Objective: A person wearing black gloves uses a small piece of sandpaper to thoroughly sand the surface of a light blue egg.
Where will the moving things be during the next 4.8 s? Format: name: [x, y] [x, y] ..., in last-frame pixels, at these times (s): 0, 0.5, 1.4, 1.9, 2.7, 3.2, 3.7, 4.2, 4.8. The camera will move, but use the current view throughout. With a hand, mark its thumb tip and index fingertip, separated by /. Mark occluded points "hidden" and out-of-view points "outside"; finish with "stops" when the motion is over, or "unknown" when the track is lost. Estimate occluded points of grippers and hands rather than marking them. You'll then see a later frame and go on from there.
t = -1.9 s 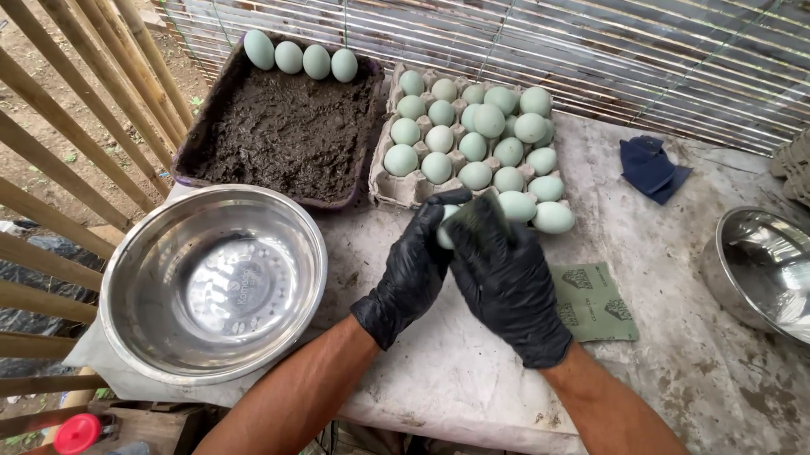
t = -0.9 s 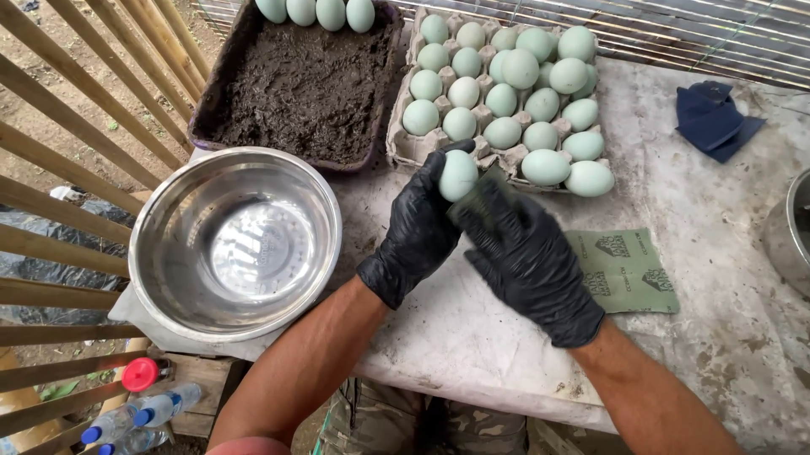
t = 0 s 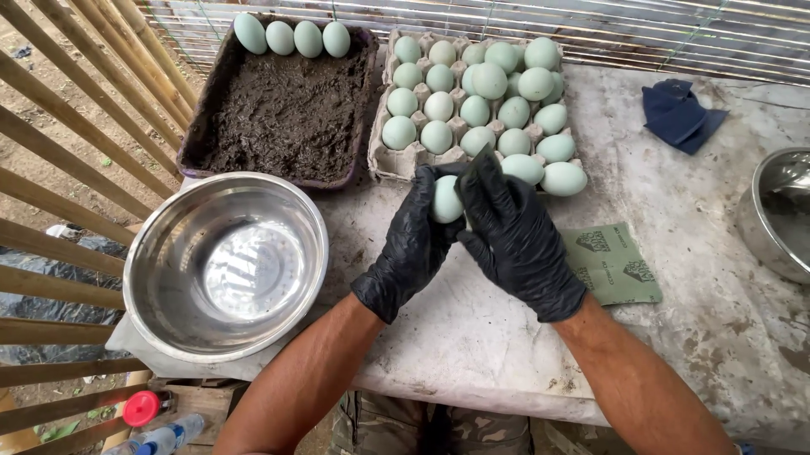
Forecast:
light blue egg: [448, 200] [438, 187] [438, 214] [416, 206] [419, 207] [420, 211] [424, 227] [417, 216] [449, 231]
small dark green sandpaper piece: [481, 181] [450, 207] [460, 191] [432, 221] [434, 212] [433, 217] [448, 205] [431, 232] [457, 213]
left hand: [432, 167]/[461, 164] [432, 174]/[452, 159] [445, 189]/[448, 175] [407, 172]/[428, 167] [381, 158]/[445, 144] [389, 176]/[424, 149] [434, 186]/[451, 151] [437, 188]/[461, 147] [417, 178]/[450, 181]
right hand: [461, 231]/[457, 180] [438, 257]/[427, 212] [444, 237]/[436, 182] [422, 269]/[410, 223] [428, 268]/[418, 222] [423, 275]/[411, 230] [438, 263]/[426, 220] [441, 264]/[422, 223] [435, 252]/[448, 191]

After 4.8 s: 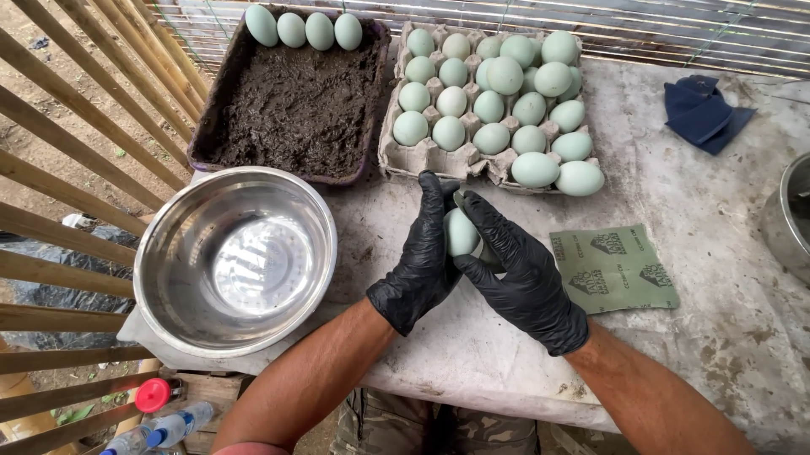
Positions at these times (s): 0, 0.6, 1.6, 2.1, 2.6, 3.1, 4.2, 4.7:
light blue egg: [462, 233] [480, 228] [471, 195] [471, 212] [478, 223] [472, 216] [478, 225] [473, 217]
small dark green sandpaper piece: [471, 215] [479, 202] [483, 198] [491, 187] [489, 186] [479, 182] [482, 189] [486, 200]
left hand: [430, 177]/[464, 181] [465, 190]/[487, 195] [454, 169]/[481, 163] [470, 189]/[481, 188] [473, 191]/[483, 194] [479, 204]/[480, 194] [449, 174]/[483, 168] [460, 181]/[483, 186]
right hand: [447, 254]/[463, 192] [478, 237]/[477, 190] [475, 249]/[460, 201] [482, 244]/[473, 187] [481, 244]/[477, 174] [481, 244]/[469, 180] [472, 251]/[468, 191] [478, 238]/[460, 187]

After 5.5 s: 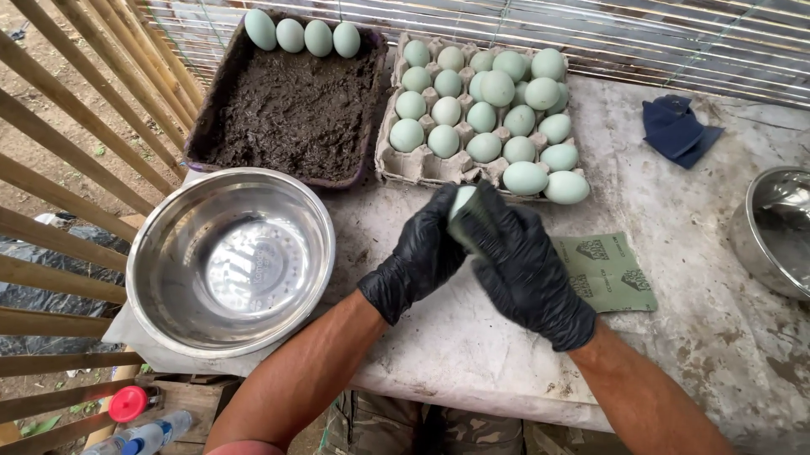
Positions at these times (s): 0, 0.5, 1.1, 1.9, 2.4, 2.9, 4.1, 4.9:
light blue egg: [463, 202] [459, 198] [478, 221] [466, 213] [456, 193] [463, 207] [462, 217] [452, 200]
small dark green sandpaper piece: [477, 219] [471, 217] [489, 192] [487, 197] [463, 218] [487, 185] [482, 195] [470, 213]
left hand: [459, 182]/[471, 185] [462, 187]/[474, 188] [472, 194]/[482, 194] [459, 187]/[476, 185] [465, 189]/[475, 189] [473, 196]/[480, 189] [485, 199]/[484, 174] [408, 167]/[465, 163]
right hand: [470, 259]/[456, 214] [463, 257]/[448, 210] [485, 233]/[481, 179] [482, 243]/[473, 192] [448, 259]/[440, 214] [467, 230]/[465, 183] [466, 235]/[461, 188] [463, 251]/[449, 216]

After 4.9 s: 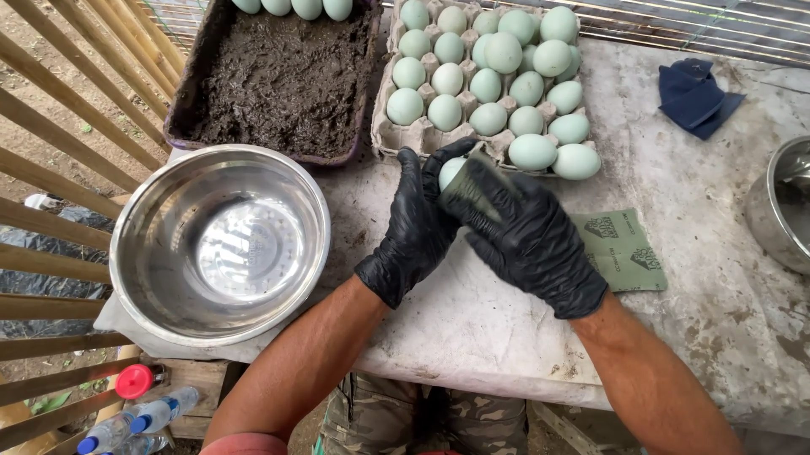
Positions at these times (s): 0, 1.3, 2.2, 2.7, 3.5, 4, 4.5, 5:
light blue egg: [453, 176] hidden hidden [466, 192] [462, 195] [446, 172] [446, 171] [463, 189]
small dark green sandpaper piece: [472, 190] [483, 180] [462, 196] [476, 170] [470, 166] [458, 195] [463, 189] [476, 157]
left hand: [404, 140]/[466, 134] [443, 164]/[470, 175] [449, 153]/[465, 163] [439, 145]/[459, 155] [443, 152]/[466, 175] [421, 138]/[457, 161] [440, 138]/[470, 164] [448, 146]/[471, 161]
right hand: [465, 230]/[449, 193] [468, 231]/[456, 193] [463, 238]/[445, 189] [470, 208]/[461, 147] [482, 206]/[463, 154] [458, 244]/[448, 186] [453, 238]/[438, 190] [466, 211]/[462, 159]

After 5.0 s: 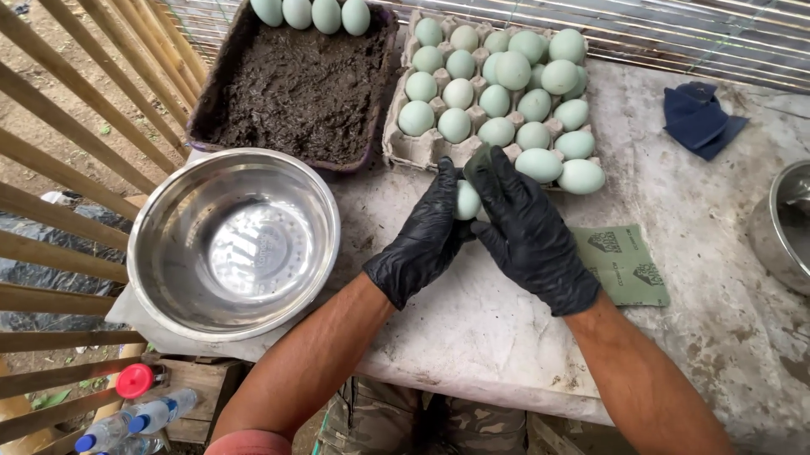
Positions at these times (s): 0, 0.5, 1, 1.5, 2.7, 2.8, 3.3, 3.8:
light blue egg: [467, 200] [459, 173] [461, 182] [463, 189] [457, 183] [454, 185] [455, 180] [464, 176]
small dark green sandpaper piece: [481, 169] [472, 192] [473, 197] [491, 174] [481, 205] [485, 195] [470, 209] [493, 180]
left hand: [454, 158]/[476, 174] [458, 165]/[468, 177] [463, 166]/[477, 171] [461, 169]/[470, 162] [430, 151]/[460, 157] [431, 149]/[459, 156] [428, 147]/[461, 144] [457, 146]/[480, 133]
right hand: [470, 221]/[467, 171] [453, 242]/[446, 193] [464, 247]/[453, 198] [475, 223]/[469, 169] [467, 251]/[458, 202] [465, 240]/[462, 185] [459, 251]/[453, 206] [472, 220]/[466, 175]

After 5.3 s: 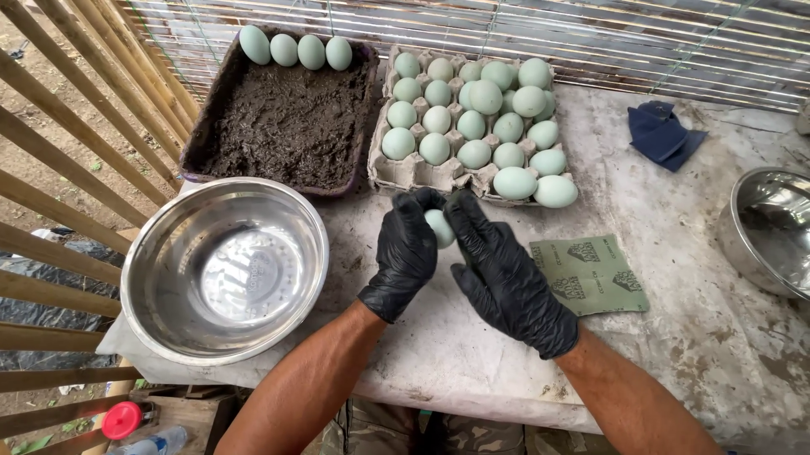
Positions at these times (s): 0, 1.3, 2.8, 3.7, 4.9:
light blue egg: [438, 229] [439, 212] [450, 217] hidden [447, 216]
small dark green sandpaper piece: [461, 212] [452, 222] [466, 187] [455, 218] [467, 204]
left hand: [407, 195]/[452, 207] [417, 190]/[446, 202] [465, 204]/[461, 194] [445, 199]/[460, 208] [450, 194]/[461, 187]
right hand: [450, 267]/[442, 203] [450, 264]/[433, 220] [465, 243]/[454, 191] [439, 260]/[428, 208] [455, 250]/[447, 200]

